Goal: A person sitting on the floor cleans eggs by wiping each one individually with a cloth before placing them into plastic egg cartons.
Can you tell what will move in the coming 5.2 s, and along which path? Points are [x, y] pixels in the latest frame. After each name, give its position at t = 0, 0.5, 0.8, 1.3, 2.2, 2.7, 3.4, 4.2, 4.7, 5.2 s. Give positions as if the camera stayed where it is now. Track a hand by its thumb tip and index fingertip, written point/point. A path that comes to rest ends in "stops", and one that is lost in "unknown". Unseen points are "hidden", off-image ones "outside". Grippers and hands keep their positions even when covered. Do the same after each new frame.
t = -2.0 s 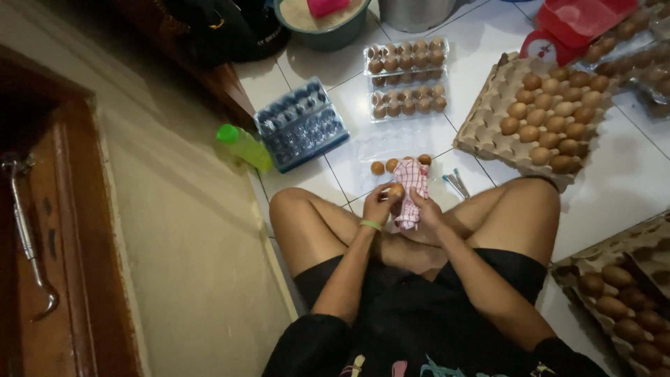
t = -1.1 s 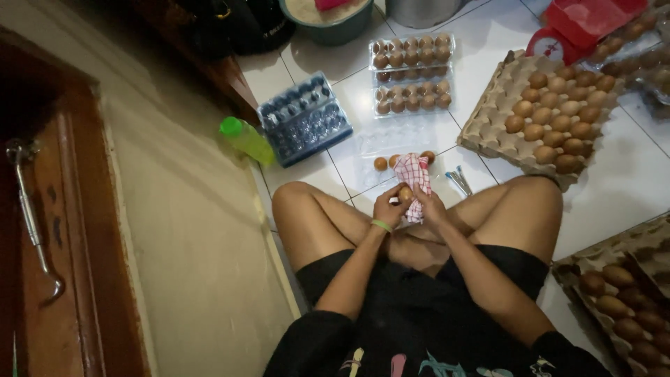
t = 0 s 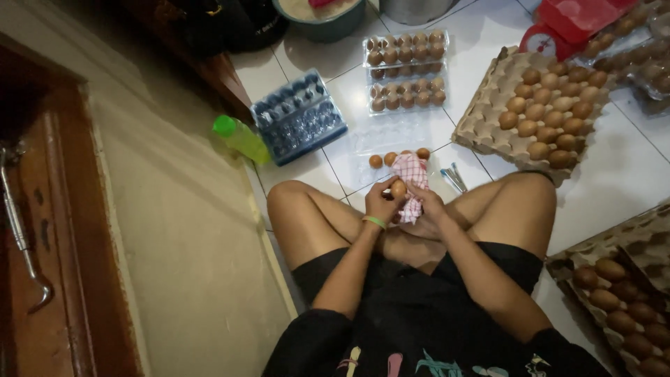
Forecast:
red and white checkered cloth: [410, 183] [418, 180] [412, 182] [415, 181] [409, 182] [408, 184] [411, 178] [418, 167] [416, 164] [414, 174]
left hand: [408, 196]/[396, 175] [415, 201]/[404, 184] [406, 189]/[396, 175] [411, 193]/[401, 174] [398, 186]/[395, 176] [406, 193]/[393, 188] [405, 181]/[400, 181] [415, 184]/[405, 175] [408, 182]/[396, 165] [408, 189]/[397, 178]
right hand: [400, 173]/[393, 189] [421, 175]/[409, 187] [410, 174]/[394, 189] [419, 171]/[407, 185] [400, 171]/[404, 189] [404, 171]/[408, 189] [410, 170]/[411, 189] [415, 158]/[409, 176] [407, 157]/[406, 165] [407, 165]/[403, 176]

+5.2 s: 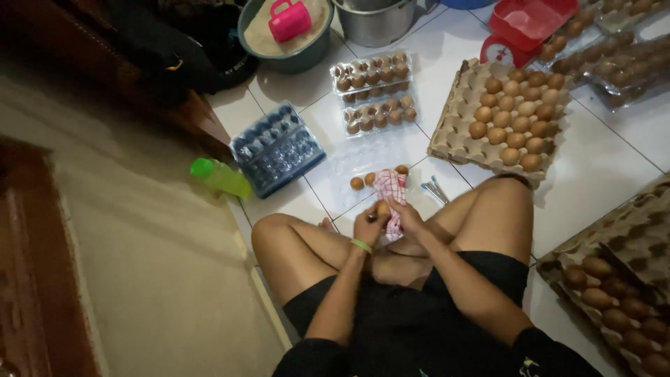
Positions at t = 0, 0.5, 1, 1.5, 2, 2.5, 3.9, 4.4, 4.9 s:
left hand: [390, 211]/[378, 201] [381, 208]/[373, 203] [384, 209]/[378, 205] [391, 216]/[380, 202] [380, 207]/[376, 199] [372, 200]/[366, 201] [376, 202]/[373, 201] [387, 208]/[375, 200] [391, 211]/[381, 202]
right hand: [382, 191]/[382, 200] [377, 204]/[380, 208] [380, 204]/[380, 214] [388, 198]/[388, 213] [383, 199]/[385, 209] [381, 200]/[379, 213] [385, 196]/[383, 209] [386, 198]/[383, 210] [390, 196]/[394, 203]

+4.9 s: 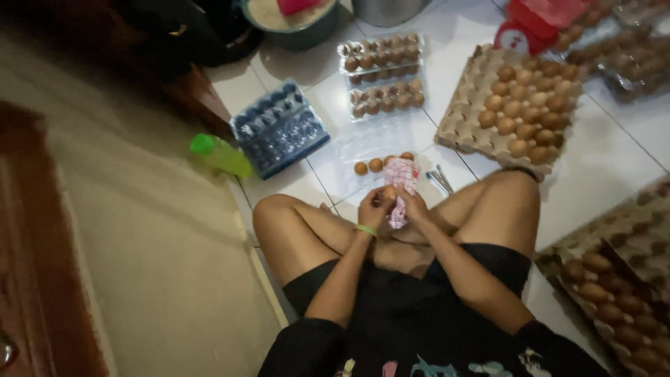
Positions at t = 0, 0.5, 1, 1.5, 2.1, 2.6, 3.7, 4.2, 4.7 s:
brown egg: [388, 194] [386, 195] [392, 198] [384, 194] [382, 195] [370, 182] [383, 197] stops
left hand: [395, 195]/[386, 186] [396, 197]/[386, 186] [401, 198]/[396, 188] [383, 187]/[373, 185] [378, 187]/[376, 184] [375, 178]/[365, 173] [385, 190]/[380, 185] [391, 193]/[375, 182] [395, 196]/[381, 184]
right hand: [396, 180]/[399, 187] [393, 178]/[393, 188] [391, 179]/[397, 188] [381, 179]/[384, 194] [380, 183]/[380, 199] [376, 182]/[376, 194] [384, 180]/[383, 195] [390, 178]/[388, 189] [390, 179]/[387, 191]

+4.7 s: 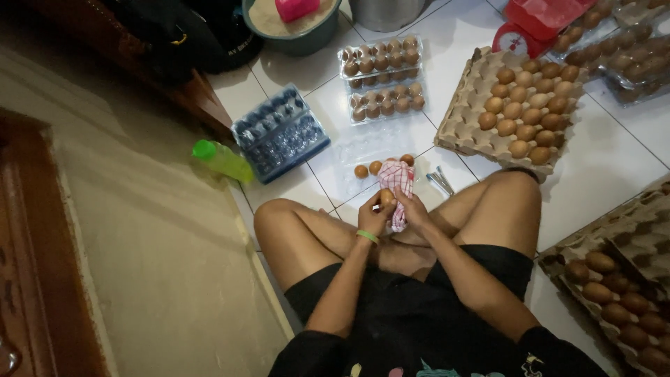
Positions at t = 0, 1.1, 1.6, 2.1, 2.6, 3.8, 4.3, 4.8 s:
left hand: [396, 200]/[382, 189] [392, 197]/[384, 191] [385, 197]/[375, 191] [384, 191]/[373, 183] [382, 191]/[377, 191] [398, 198]/[388, 192] [382, 190]/[374, 194] [373, 189]/[369, 193]
right hand: [391, 184]/[388, 195] [390, 182]/[388, 201] [389, 185]/[387, 200] [382, 189]/[380, 203] [387, 186]/[386, 203] [388, 181]/[388, 199] [383, 189]/[386, 210] [383, 186]/[384, 207]

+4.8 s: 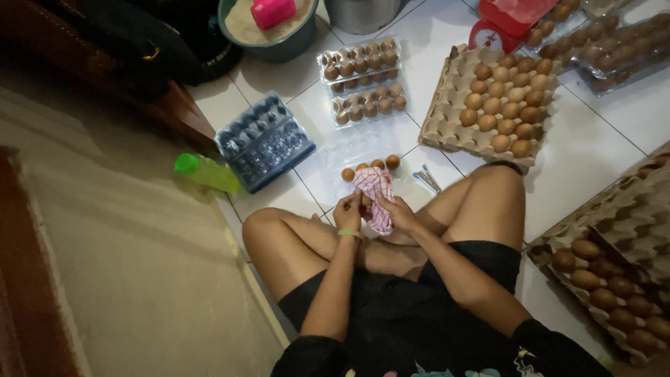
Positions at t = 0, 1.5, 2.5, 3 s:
left hand: [360, 191]/[356, 195] [361, 195]/[360, 191] [375, 195]/[372, 196] [367, 197]/[366, 196]

